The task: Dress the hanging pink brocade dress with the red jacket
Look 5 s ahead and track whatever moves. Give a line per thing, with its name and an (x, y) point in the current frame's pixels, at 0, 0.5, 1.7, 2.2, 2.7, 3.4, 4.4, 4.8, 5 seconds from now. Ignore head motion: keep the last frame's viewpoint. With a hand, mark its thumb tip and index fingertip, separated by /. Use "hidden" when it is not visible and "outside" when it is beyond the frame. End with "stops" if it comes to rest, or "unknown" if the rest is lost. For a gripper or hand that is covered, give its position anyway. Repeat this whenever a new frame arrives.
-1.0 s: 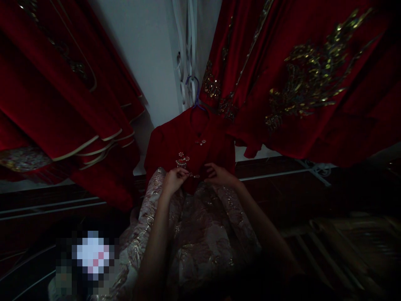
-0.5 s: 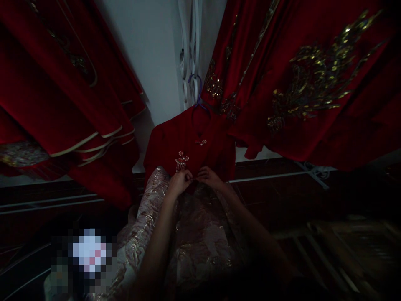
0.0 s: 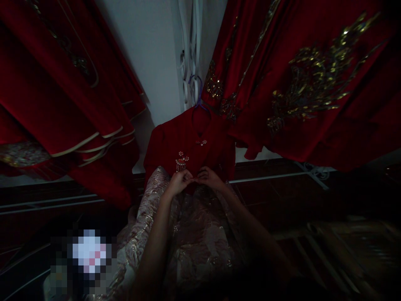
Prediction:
red jacket: (190, 150) (191, 150) (202, 148) (205, 148) (206, 147) (207, 137) (194, 139) (193, 136) (173, 165)
pink brocade dress: (194, 234) (194, 234) (194, 234) (194, 234) (194, 234) (194, 234) (194, 234) (194, 234) (199, 218)
left hand: (195, 179)/(193, 179) (195, 172)/(190, 166) (204, 145)/(206, 142) (205, 145)/(206, 145) (206, 145)/(208, 147) (177, 143)/(173, 146) (160, 137)/(159, 134) (159, 133)/(160, 137) (161, 132)/(163, 135)
right hand: (196, 181)/(199, 172) (202, 181)/(202, 173) (209, 187)/(208, 178) (208, 188)/(206, 178) (207, 185)/(208, 176) (191, 131)/(209, 129) (235, 128)/(232, 125) (230, 124)/(236, 122) (233, 129)/(234, 127)

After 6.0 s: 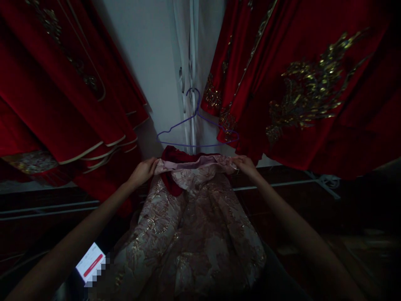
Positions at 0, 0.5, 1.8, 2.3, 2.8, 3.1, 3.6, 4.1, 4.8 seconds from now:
red jacket: (172, 167) (172, 167) (172, 167) (172, 167) (172, 167) (172, 167) (172, 167) (155, 168) (154, 155)
left hand: (159, 162)/(160, 164) (202, 158)/(201, 159) (202, 163)/(204, 163) (188, 145)/(189, 146) (150, 147)/(153, 148) (158, 136)/(161, 138) (163, 144)/(162, 149) (153, 148)/(150, 150) (172, 124)/(176, 132)
right hand: (230, 158)/(231, 160) (236, 148)/(234, 149) (229, 134)/(228, 134) (225, 128)/(224, 131) (226, 127)/(225, 131) (225, 127)/(224, 131) (226, 127)/(225, 131) (225, 127)/(224, 131) (225, 131)/(225, 135)

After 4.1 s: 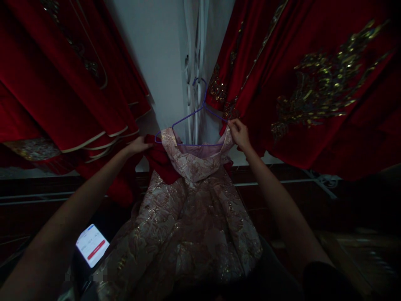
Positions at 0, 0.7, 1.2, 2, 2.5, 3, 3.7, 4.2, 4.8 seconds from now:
red jacket: (160, 161) (170, 146) (172, 151) (178, 134) (185, 138) (190, 137) (195, 146) (197, 146) (200, 140)
left hand: (155, 141)/(153, 143) (177, 117)/(180, 125) (169, 163)/(175, 159) (163, 112)/(170, 109) (161, 123)/(165, 119) (164, 138)/(167, 137) (195, 169)/(200, 164) (199, 162)/(193, 148) (185, 123)/(184, 116)
right hand: (230, 122)/(228, 127) (229, 126)/(229, 130) (223, 127)/(224, 130) (196, 133)/(197, 128) (231, 127)/(237, 125) (241, 140)/(242, 135) (207, 144)/(208, 139) (203, 157)/(207, 155) (229, 132)/(231, 131)

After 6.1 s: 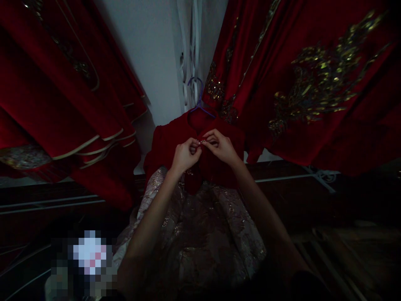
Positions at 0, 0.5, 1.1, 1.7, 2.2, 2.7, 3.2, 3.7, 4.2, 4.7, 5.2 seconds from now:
right hand: (204, 143)/(204, 138) (204, 142)/(206, 143) (205, 143)/(205, 139) (217, 165)/(213, 154) (202, 174)/(200, 169) (192, 169)/(195, 162) (191, 163)/(194, 161) (193, 159)/(195, 159) (188, 157)/(190, 157) (192, 154)/(194, 154) (189, 155)/(191, 156)

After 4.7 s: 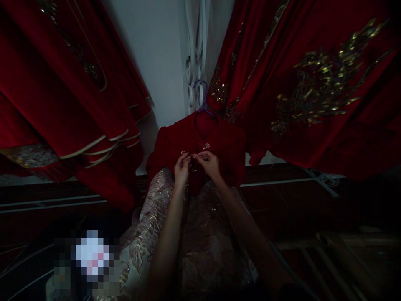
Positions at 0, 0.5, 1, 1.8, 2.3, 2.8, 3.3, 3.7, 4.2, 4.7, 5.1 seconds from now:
left hand: (188, 159)/(188, 154) (184, 158)/(180, 155) (187, 160)/(182, 155) (192, 162)/(187, 156) (188, 159)/(187, 155) (186, 160)/(186, 157) (198, 175)/(199, 173) (203, 172)/(205, 174) (194, 176)/(193, 171) (195, 178)/(195, 178) (194, 178)/(194, 177)
right hand: (196, 155)/(198, 156) (193, 157)/(195, 158) (194, 157)/(196, 157) (194, 157)/(196, 157) (192, 157)/(194, 157) (192, 155)/(193, 156) (210, 171)/(205, 168) (210, 175)/(211, 172) (214, 171)/(215, 169) (199, 176)/(199, 173) (200, 175)/(199, 172)

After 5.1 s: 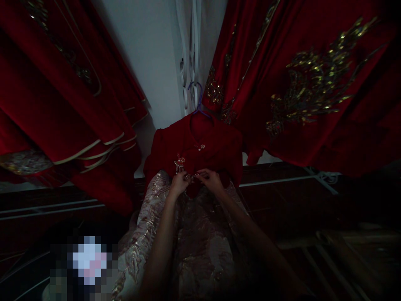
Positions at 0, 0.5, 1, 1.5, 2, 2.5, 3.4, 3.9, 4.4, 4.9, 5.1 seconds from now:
left hand: (192, 180)/(192, 178) (192, 180)/(191, 176) (191, 179)/(190, 179) (189, 180)/(190, 179) (192, 183)/(190, 179) (192, 181)/(189, 181) (195, 175)/(191, 170) (182, 159)/(183, 157) stops
right hand: (197, 176)/(197, 173) (195, 176)/(194, 173) (195, 176)/(194, 173) (194, 176)/(194, 173) (204, 181)/(202, 175) (197, 182)/(196, 178) (199, 176)/(201, 174) (206, 180)/(206, 177) stops

